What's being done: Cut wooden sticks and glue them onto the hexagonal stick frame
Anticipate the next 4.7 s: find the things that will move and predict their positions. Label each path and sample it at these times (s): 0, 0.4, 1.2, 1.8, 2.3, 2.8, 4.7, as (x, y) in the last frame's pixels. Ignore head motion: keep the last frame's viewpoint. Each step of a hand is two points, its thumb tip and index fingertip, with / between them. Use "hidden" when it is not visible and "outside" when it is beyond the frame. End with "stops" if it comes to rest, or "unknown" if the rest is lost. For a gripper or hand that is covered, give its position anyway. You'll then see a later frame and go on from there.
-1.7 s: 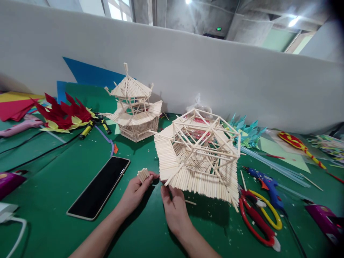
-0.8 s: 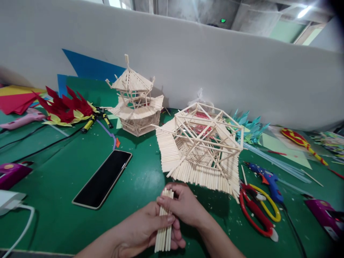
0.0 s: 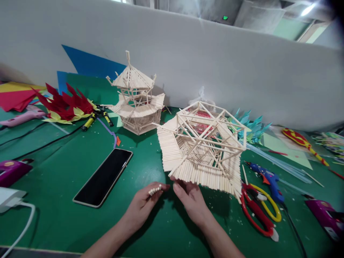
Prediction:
bundle of wooden sticks: (155, 191) (154, 190) (169, 227) (170, 229) (172, 229) (171, 226) (162, 191)
left hand: (163, 192)/(168, 191) (163, 191)/(168, 189) (181, 222)/(183, 233) (183, 227)/(184, 236) (184, 229)/(184, 237) (184, 221)/(185, 229) (167, 180)/(170, 183)
right hand: (175, 185)/(170, 182) (172, 187)/(167, 183) (165, 208)/(165, 205) (181, 189)/(175, 198) (179, 195)/(178, 203) (177, 193)/(177, 199) (175, 176)/(170, 174)

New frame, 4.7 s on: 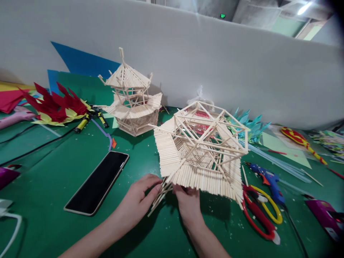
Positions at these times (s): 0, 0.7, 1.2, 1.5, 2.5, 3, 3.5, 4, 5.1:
small bunch of wooden sticks: hidden (185, 220) (196, 221) (199, 219) (197, 227) (199, 226) (201, 225) (195, 226) (194, 222)
red and yellow scissors: (254, 199) (254, 199) (254, 199) (254, 199) (253, 196) (260, 193) (306, 209) (257, 247) (232, 233)
left hand: (165, 186)/(169, 188) (191, 217)/(191, 232) (204, 222)/(200, 241) (203, 216)/(201, 243) (206, 217)/(205, 228) unknown
right hand: (173, 180)/(168, 178) (193, 220)/(186, 211) (201, 214)/(198, 216) (203, 214)/(197, 212) (266, 205)/(262, 197) (269, 201)/(260, 194) (314, 226)/(288, 218) (270, 246)/(264, 230) outside/(229, 228)

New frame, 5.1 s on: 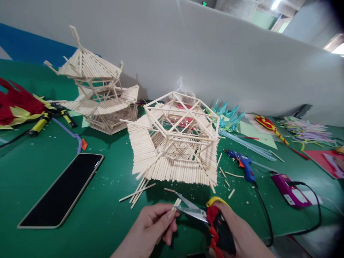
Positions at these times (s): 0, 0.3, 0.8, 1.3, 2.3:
left hand: (180, 207)/(181, 225) (180, 210)/(179, 231) (181, 213)/(180, 228) (181, 214)/(180, 232) (182, 212)/(183, 228)
right hand: (217, 243)/(207, 213) (214, 247)/(207, 211) (210, 249)/(205, 210) (209, 249)/(200, 215) (208, 250)/(200, 215)

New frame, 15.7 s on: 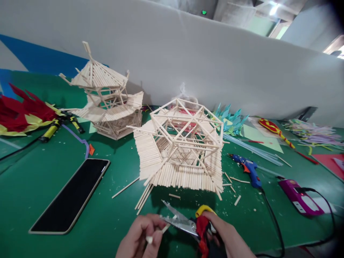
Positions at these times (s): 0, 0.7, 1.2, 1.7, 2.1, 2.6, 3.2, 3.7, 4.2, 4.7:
small bunch of wooden sticks: (167, 239) (159, 243) (161, 246) (163, 251) (161, 250) (162, 251) (163, 248) (170, 254) (169, 251) (168, 246)
red and yellow scissors: (197, 228) (191, 228) (191, 228) (194, 232) (197, 235) (197, 232) (196, 231) (196, 230) (197, 229) (198, 228)
right hand: (201, 244)/(195, 219) (198, 242)/(188, 218) (195, 238)/(187, 217) (194, 249)/(190, 230) (197, 250)/(192, 227) (198, 255)/(193, 226) unknown

